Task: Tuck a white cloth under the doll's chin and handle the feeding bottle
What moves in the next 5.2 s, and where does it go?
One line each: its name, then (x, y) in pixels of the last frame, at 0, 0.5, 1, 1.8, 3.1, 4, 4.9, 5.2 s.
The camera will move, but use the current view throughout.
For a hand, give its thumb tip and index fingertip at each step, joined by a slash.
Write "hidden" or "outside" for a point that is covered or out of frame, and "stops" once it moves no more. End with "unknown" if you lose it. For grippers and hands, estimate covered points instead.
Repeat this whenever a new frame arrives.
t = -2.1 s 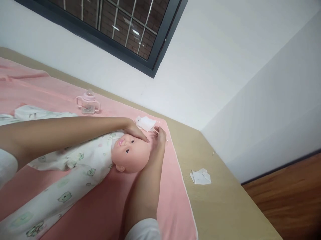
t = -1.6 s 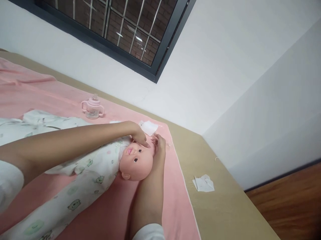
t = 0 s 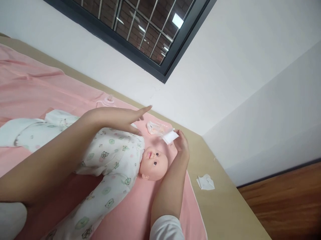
white cloth: (170, 137) (153, 149) (156, 143) (147, 145) (142, 157) hidden (147, 159) (146, 160)
left hand: (143, 132)/(150, 109) (152, 148)/(159, 138) (152, 144)/(149, 144) (153, 143)/(148, 142) (145, 153)/(144, 152) unknown
right hand: (178, 128)/(176, 131) (161, 132)/(166, 141) (168, 131)/(171, 110) (169, 127)/(171, 114) unknown

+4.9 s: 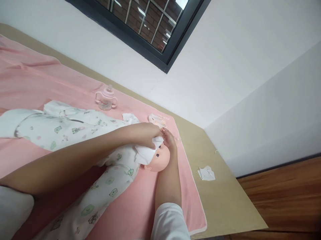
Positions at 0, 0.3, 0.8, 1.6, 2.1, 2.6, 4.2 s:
white cloth: (149, 151) (148, 152) (148, 147) (148, 147) (147, 151) (145, 150) (148, 144)
left hand: (152, 145)/(150, 141) (152, 146)/(150, 143) (154, 140)/(149, 139) (152, 141)/(147, 136) (150, 146)/(147, 145) (146, 144)/(145, 143) (151, 138)/(150, 137)

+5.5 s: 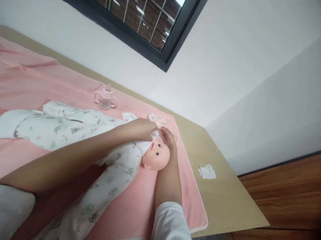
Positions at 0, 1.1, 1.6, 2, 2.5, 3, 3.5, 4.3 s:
white cloth: (146, 144) (142, 127) (142, 127) (151, 124) (165, 127) (169, 132) (164, 121) (162, 118)
left hand: (149, 137)/(148, 137) (150, 121)/(149, 123) (148, 119)/(147, 122) (146, 108)/(148, 106) (109, 84)/(100, 71) (113, 85)/(111, 79) (108, 78)/(110, 82) (111, 84)/(112, 85)
right hand: (163, 128)/(163, 126) (163, 120)/(163, 107) (153, 123)/(153, 110) (160, 119)/(160, 110) (172, 126)/(173, 120) (176, 131)/(180, 123) (171, 116)/(167, 114) (167, 122)/(164, 118)

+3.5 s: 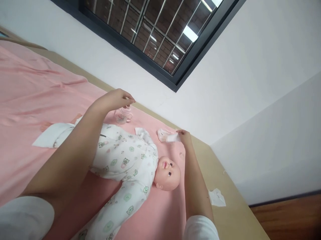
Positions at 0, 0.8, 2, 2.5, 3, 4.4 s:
feeding bottle with pink handles: (123, 115) (123, 115) (125, 116) (141, 118) (159, 120) (171, 144)
clear bottle cap: (182, 156) hidden (182, 155) (184, 154) (196, 143) (184, 135)
left hand: (134, 102)/(133, 104) (135, 106)/(134, 106) (139, 113)/(138, 109) unknown
right hand: (180, 134)/(176, 132) (175, 139)/(172, 135) (183, 155)/(189, 153) (183, 154)/(189, 152) (194, 142)/(199, 141) (160, 153)/(192, 124)

